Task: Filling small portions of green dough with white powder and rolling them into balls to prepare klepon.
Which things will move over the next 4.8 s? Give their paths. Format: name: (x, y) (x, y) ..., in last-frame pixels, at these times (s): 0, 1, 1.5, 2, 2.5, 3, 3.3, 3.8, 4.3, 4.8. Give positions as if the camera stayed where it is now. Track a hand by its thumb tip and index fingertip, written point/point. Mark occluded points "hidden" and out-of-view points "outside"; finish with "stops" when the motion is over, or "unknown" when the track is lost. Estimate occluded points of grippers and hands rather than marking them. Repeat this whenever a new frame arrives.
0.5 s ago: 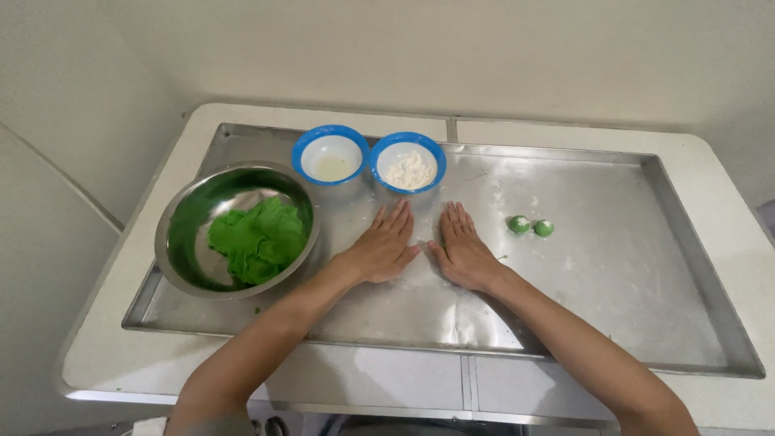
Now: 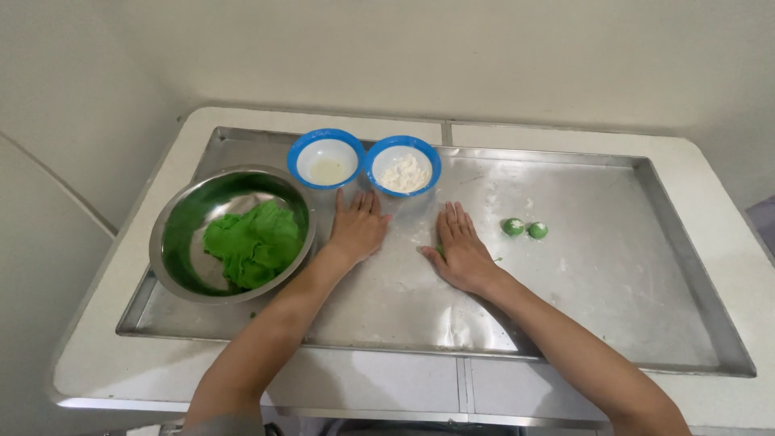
left hand: (390, 215)/(377, 196) (367, 203)/(367, 201) (374, 215)/(363, 220) (376, 217)/(362, 218) (372, 206)/(364, 213) (375, 212)/(366, 217) (371, 215)/(362, 218) stops
right hand: (420, 245)/(441, 217) (398, 240)/(406, 218) (443, 245)/(457, 220) (422, 214)/(441, 191) (392, 263)/(403, 235) (435, 253)/(446, 225) (395, 262)/(402, 232) (426, 258)/(439, 234) (433, 225)/(450, 204) (389, 251)/(403, 219)

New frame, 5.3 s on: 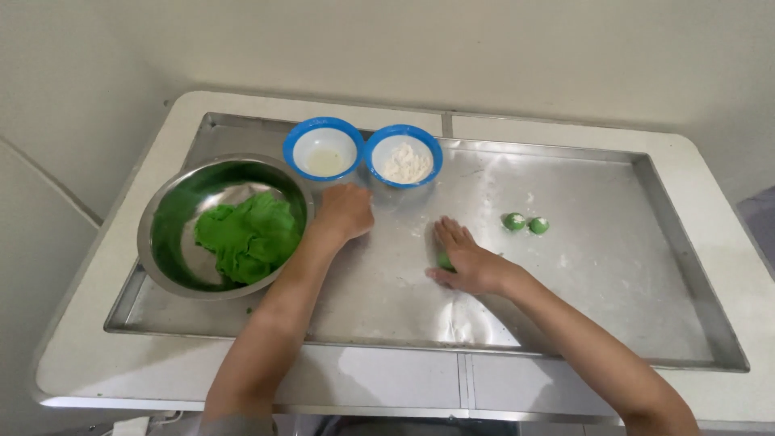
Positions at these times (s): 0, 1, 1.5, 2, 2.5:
small green dough ball: (446, 260) (444, 214) (449, 222) stops
left hand: (368, 213)/(363, 215) (448, 226)/(445, 208) (452, 227)/(450, 213) (449, 216)/(453, 212) (436, 216)/(442, 197)
right hand: (427, 273)/(439, 227) (426, 227)/(440, 178) (429, 223)/(429, 185) (424, 226)/(429, 188) (423, 226)/(428, 205)

